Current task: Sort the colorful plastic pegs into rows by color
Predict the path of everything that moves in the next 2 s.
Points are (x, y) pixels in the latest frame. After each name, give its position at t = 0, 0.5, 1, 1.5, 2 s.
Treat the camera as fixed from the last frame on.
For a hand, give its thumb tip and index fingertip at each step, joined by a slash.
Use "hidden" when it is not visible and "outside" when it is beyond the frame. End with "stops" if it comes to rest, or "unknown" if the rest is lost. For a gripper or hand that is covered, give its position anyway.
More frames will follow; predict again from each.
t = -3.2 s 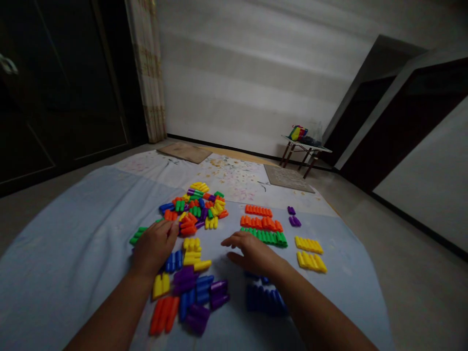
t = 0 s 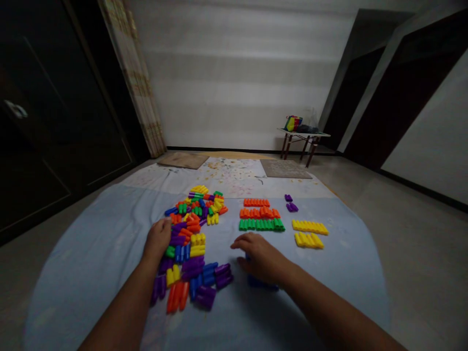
purple two-peg block: (223, 276) (212, 251) (217, 244) stops
purple three-peg block: (205, 296) (205, 296) (202, 257) (199, 229) (199, 230)
orange three-peg block: (178, 296) (178, 296) (185, 271) (190, 250) (197, 251)
blue two-peg block: (195, 287) (195, 287) (200, 276) (204, 265) (208, 256)
blue three-peg block: (209, 274) (202, 257) (205, 248) stops
yellow two-peg block: (173, 276) (173, 276) (177, 262) (180, 250) (181, 250)
left hand: (170, 219)/(175, 223) (159, 218)/(168, 221) (149, 226)/(159, 222) (146, 229)/(158, 222) (163, 222)/(171, 219)
right hand: (241, 259)/(231, 248) (217, 263)/(211, 245) (153, 331)/(151, 300) (182, 272)/(180, 258) (208, 290)/(205, 281)

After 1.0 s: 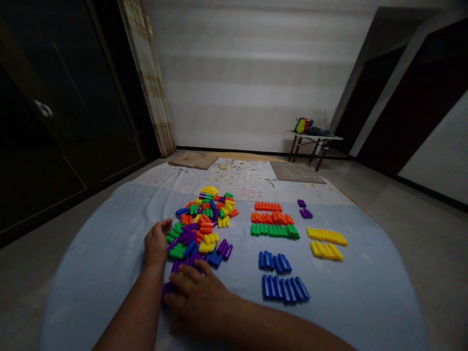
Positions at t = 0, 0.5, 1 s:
purple three-peg block: (213, 260) (211, 231) (211, 232)
orange three-peg block: (197, 274) (203, 253) (209, 255)
blue two-peg block: (212, 280) (216, 270) (220, 260)
yellow two-peg block: (189, 264) (192, 252) (192, 252)
left hand: (161, 225)/(171, 221) (159, 228)/(169, 221) (176, 222)/(183, 219)
right hand: (166, 336)/(164, 303) (194, 275)/(193, 260) (221, 297)/(218, 287)

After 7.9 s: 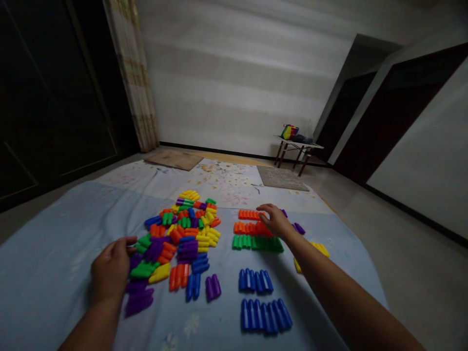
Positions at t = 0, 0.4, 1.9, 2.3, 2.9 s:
purple three-peg block: (188, 248) (188, 251) (301, 228) (307, 229) (309, 232)
right hand: (261, 216)/(256, 211) (193, 258)/(184, 248) (307, 228)/(306, 225) (309, 225)/(309, 223) (214, 241)/(210, 232)

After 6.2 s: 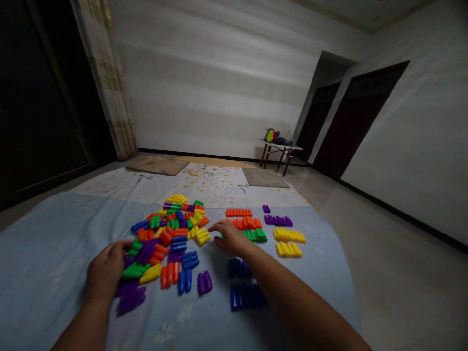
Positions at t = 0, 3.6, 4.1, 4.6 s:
yellow peg block: (203, 237) (299, 235) stops
right hand: (217, 240)/(207, 231) (298, 238)/(298, 232) (302, 232)/(298, 223) (197, 260)/(190, 248)

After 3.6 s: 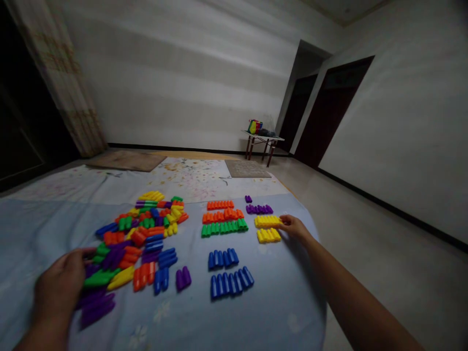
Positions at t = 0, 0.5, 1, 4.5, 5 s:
blue three-peg block: (167, 258) (167, 258) (168, 259) (250, 275) (250, 274)
right hand: (277, 225)/(277, 220) (281, 219)/(278, 211) (173, 260)/(166, 248) (241, 302)/(239, 268) (239, 296)/(240, 268)

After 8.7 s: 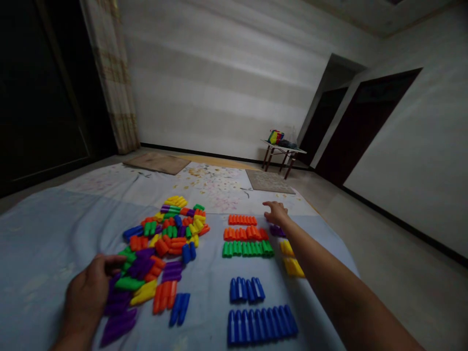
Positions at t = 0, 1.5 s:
blue two-peg block: (189, 253) (211, 262)
right hand: (266, 215)/(262, 205) (211, 265)/(205, 248)

